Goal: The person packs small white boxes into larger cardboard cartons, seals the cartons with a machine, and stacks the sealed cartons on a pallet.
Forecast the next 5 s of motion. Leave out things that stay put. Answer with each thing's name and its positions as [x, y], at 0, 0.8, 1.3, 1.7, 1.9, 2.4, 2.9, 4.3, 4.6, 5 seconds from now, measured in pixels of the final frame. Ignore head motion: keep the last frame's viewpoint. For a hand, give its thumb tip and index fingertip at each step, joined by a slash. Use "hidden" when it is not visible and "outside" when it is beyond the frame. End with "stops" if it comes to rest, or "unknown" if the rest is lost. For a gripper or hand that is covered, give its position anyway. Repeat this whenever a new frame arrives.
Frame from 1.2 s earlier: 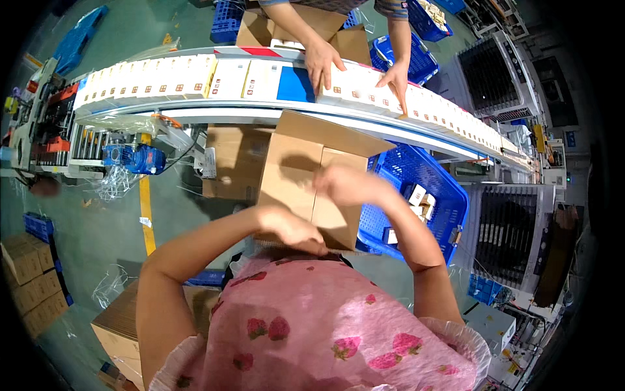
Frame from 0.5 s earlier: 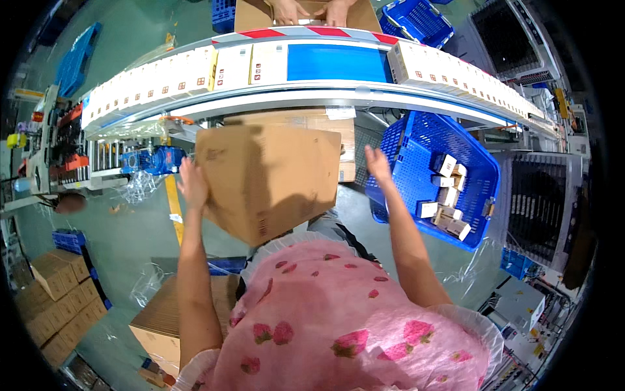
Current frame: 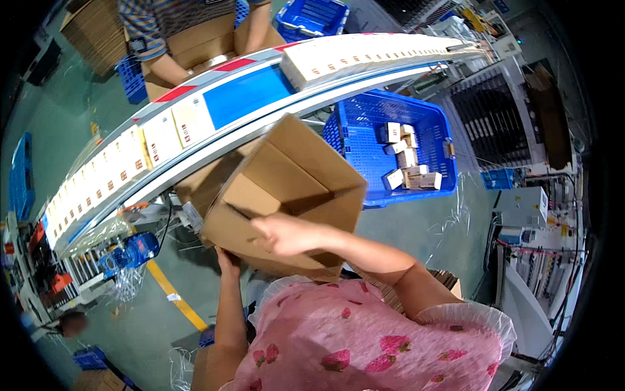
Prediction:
brown cardboard carton: [285, 200] [257, 197] [265, 190] [261, 198] stops
row of small white boxes: [145, 147] [145, 147] [145, 147] [162, 151] [158, 149] [140, 155] [163, 140] hidden hidden hidden
row of small white boxes: [80, 195] [80, 195] [80, 195] [80, 195] [80, 195] [80, 195] [80, 195] [90, 187] [145, 145] [155, 125]
left hand: [214, 243]/[225, 234] [215, 227]/[211, 227] [225, 222]/[222, 227] [194, 143]/[165, 133] [202, 140]/[171, 119] [120, 184]/[104, 177] [137, 159]/[123, 158] [58, 197]/[72, 192] [96, 165]/[112, 163] [108, 164]/[117, 156]
right hand: [264, 242]/[263, 234] [292, 190]/[295, 181] [295, 183]/[300, 181] [203, 121]/[212, 116] [215, 115]/[228, 111] [186, 141]/[199, 135] [207, 113]/[218, 112] [105, 151]/[112, 157] [176, 98]/[179, 106] [203, 65]/[195, 79]

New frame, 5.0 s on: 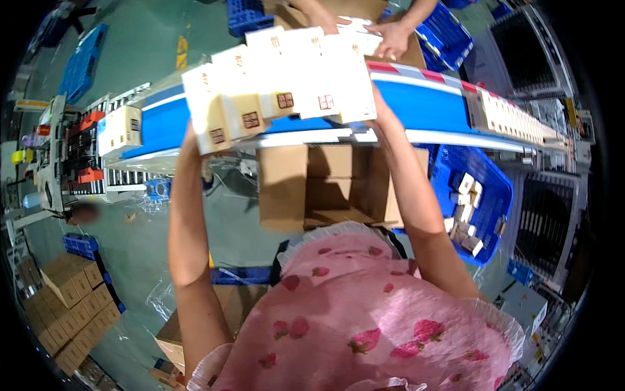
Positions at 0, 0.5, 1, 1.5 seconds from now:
row of small white boxes: [279, 86] [344, 201] [334, 186] [340, 208]
left hand: [211, 104]/[222, 97] [302, 208]/[305, 201] [321, 172]/[314, 169] [330, 187]/[324, 178]
right hand: [362, 59]/[338, 60] [400, 190]/[388, 189] [369, 194]/[372, 192] [341, 215]/[340, 210]

